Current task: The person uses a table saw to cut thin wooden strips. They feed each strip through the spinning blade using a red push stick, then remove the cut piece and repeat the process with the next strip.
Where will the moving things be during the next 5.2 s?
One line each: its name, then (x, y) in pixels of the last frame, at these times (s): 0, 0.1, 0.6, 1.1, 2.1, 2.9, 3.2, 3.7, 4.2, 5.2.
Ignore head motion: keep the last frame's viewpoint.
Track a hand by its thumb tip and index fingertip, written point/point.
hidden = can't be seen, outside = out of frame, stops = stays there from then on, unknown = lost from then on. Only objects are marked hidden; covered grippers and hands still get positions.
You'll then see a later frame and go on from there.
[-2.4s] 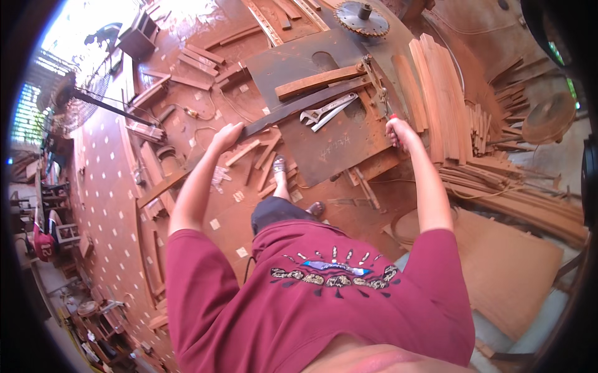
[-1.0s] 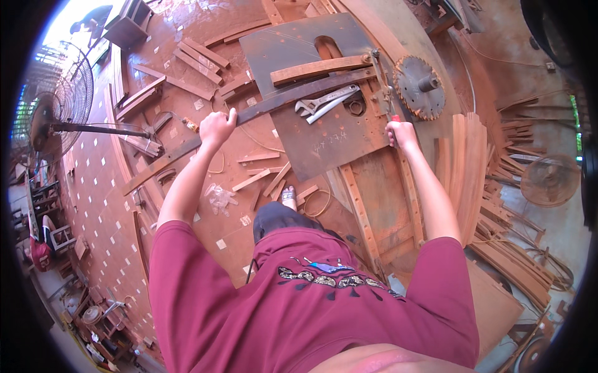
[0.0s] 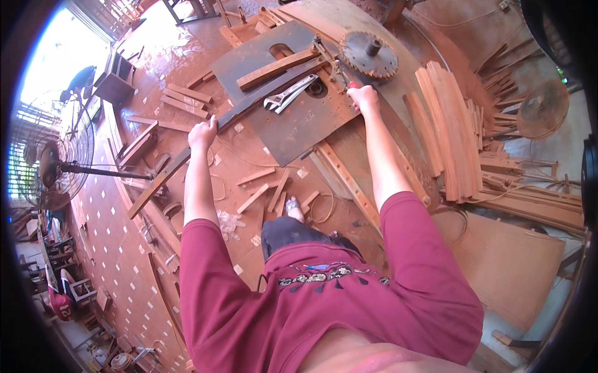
metal sliding saw table with long guide bar: (285, 93) (292, 102) (329, 149) (346, 168) (306, 119) (274, 85) (274, 83) (311, 125) (339, 164) (341, 150)
red-handled clamp lever: (352, 86) (360, 95) (399, 151) (411, 171) (374, 116) (341, 73) (341, 73) (384, 115) (410, 157) (411, 143)
left hand: (215, 117)/(208, 130) (221, 125)/(214, 138) (253, 177)/(244, 189) (261, 198)/(249, 206) (223, 147)/(216, 157) (206, 107)/(199, 121) (206, 107)/(200, 121) (235, 143)/(228, 156) (262, 188)/(253, 198) (297, 233)/(295, 238)
right hand: (350, 91)/(355, 100) (358, 103)/(362, 111) (395, 159)/(398, 164) (406, 182)/(410, 187) (370, 126)/(372, 131) (342, 76)/(349, 76) (340, 76)/(345, 77) (384, 123)/(384, 127) (407, 169)/(409, 171) (406, 152)/(405, 154)

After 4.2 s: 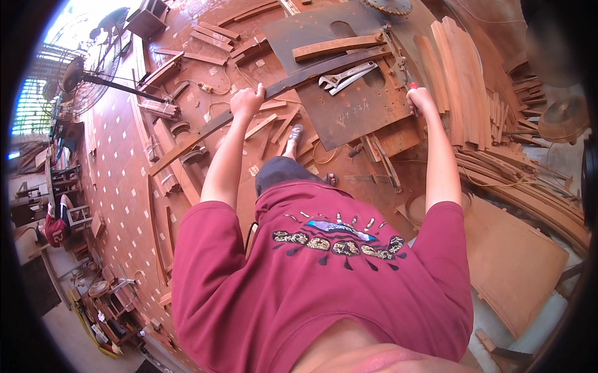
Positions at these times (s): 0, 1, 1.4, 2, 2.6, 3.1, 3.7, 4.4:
metal sliding saw table with long guide bar: (338, 75) (336, 66) (315, 35) (292, 7) (311, 25) (334, 59) (339, 74) (323, 40)
red-handled clamp lever: (412, 87) (414, 72) (381, 28) (350, 2) (373, 30) (404, 76) (412, 97) (400, 59)
left hand: (262, 85)/(252, 99) (293, 160)/(290, 167) (275, 135)/(276, 146) (226, 38)/(218, 33) (237, 65)/(231, 66) (252, 104)/(246, 103) (254, 116)/(250, 114) (248, 76)/(244, 75)
right hand: (409, 99)/(411, 101) (409, 81)/(407, 83) (376, 36)/(377, 39) (349, 6)/(350, 11) (372, 39)/(374, 41) (400, 84)/(403, 86) (410, 106)/(411, 111) (397, 65)/(398, 67)

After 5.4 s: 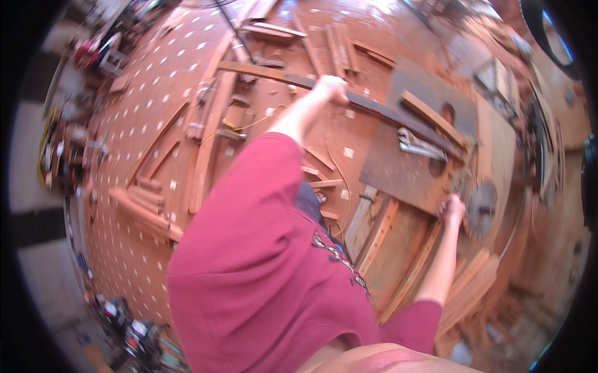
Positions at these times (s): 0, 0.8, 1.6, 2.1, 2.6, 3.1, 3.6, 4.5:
metal sliding saw table with long guide bar: (420, 138) (401, 174) (386, 213) (387, 219) (384, 225) (384, 225) (384, 225) (390, 203)
red-handled clamp lever: (454, 195) (440, 252) (412, 308) (412, 301) (420, 305) (420, 293) (419, 297) (425, 289)
curved wooden strip: (434, 118) (434, 118) (434, 118) (412, 199) (414, 174) (295, 110) (325, 143) hidden
curved wooden strip: (454, 269) (454, 269) (454, 269) (454, 269) (454, 269) (454, 269) (454, 269) (462, 244)
left hand: (342, 105)/(338, 98) (313, 138)/(312, 129) (293, 186)/(299, 169) (394, 205)/(403, 193) (389, 165)/(394, 159) (276, 114)/(274, 104) (313, 155)/(314, 149) (310, 161)/(306, 153)
right hand: (450, 196)/(450, 203) (429, 239)/(428, 243) (408, 284)/(407, 285) (405, 288)/(408, 286) (419, 301)/(413, 301) (415, 296)/(410, 300) (414, 300)/(414, 299) (440, 258)/(451, 266)

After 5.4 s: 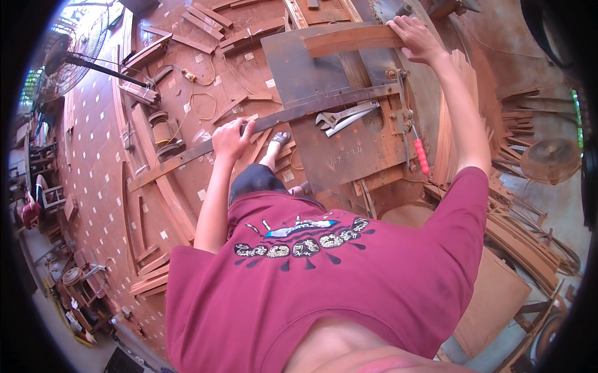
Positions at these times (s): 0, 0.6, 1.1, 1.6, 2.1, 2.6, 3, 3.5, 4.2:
metal sliding saw table with long guide bar: (336, 107) (337, 107) (336, 107) (333, 105) (336, 104) (337, 102) (337, 99) (338, 102) (332, 96)
red-handled clamp lever: (420, 151) (420, 151) (420, 151) (420, 151) (420, 151) (424, 144) (427, 131) (414, 147) (407, 138)
curved wooden strip: (360, 35) (357, 47) (354, 74) (354, 78) (361, 74) stops
curved wooden strip: (360, 44) (357, 56) (355, 84) (355, 87) (360, 85) stops
right hand: (406, 43)/(393, 21) (365, 54)/(359, 42) (362, 81)/(355, 72) (364, 78)/(362, 74) (454, 86)/(450, 98) (416, 146)/(419, 154) (430, 121)/(433, 131) (421, 157)/(416, 154) (394, 140)/(395, 146)

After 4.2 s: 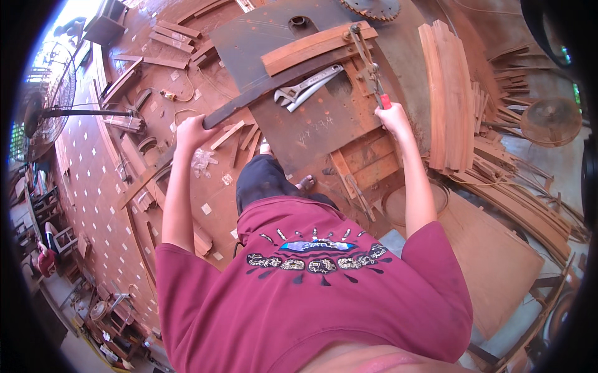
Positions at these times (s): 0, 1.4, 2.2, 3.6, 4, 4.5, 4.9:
red-handled clamp lever: (385, 102) (383, 94) (388, 100) (393, 106) (392, 116) (394, 123) (393, 121)
curved wooden strip: (315, 42) (315, 42) (315, 42) (307, 31) outside (405, 50) (382, 19)
left hand: (223, 126)/(206, 126) (222, 104)/(206, 101) (224, 118)/(209, 116) (292, 49)/(283, 42) (307, 2)/outside (392, 45)/(396, 39) (314, 12)/(323, 4)
right hand: (375, 109)/(378, 115) (375, 99)/(376, 103) (380, 106)/(379, 106) (387, 116)/(386, 115) (386, 126)/(386, 122) (387, 132)/(390, 130) (389, 133)/(392, 127)

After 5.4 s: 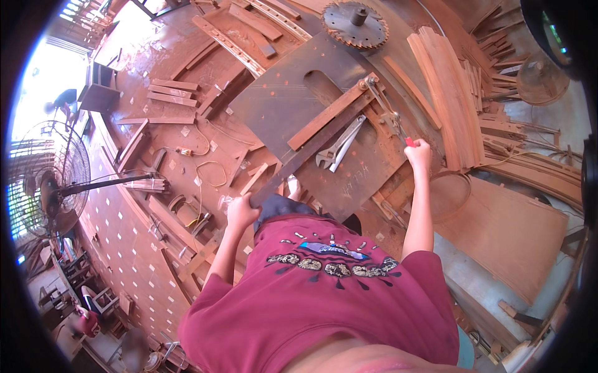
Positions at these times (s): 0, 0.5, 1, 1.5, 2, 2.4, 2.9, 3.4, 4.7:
metal sliding saw table with long guide bar: (322, 131) (278, 82) (259, 65) (255, 62) (282, 79) (305, 105) (307, 119) (305, 114) (282, 77)
red-handled clamp lever: (410, 143) (361, 79) (337, 52) (334, 49) (360, 71) (386, 98) (392, 106) (387, 103) (355, 74)
left hand: (261, 206)/(252, 200) (214, 153)/(209, 150) (194, 127)/(193, 123) (193, 124)/(190, 121) (212, 147)/(209, 144) (230, 174)/(224, 168) (232, 185)/(226, 181) (228, 180)/(223, 175) (214, 142)/(211, 137)
right hand: (408, 148)/(412, 147) (357, 92)/(362, 94) (331, 62)/(334, 65) (325, 55)/(333, 62) (356, 80)/(360, 84) (378, 106)/(386, 111) (387, 119)/(391, 122) (383, 114)/(386, 118) (351, 84)/(353, 87)

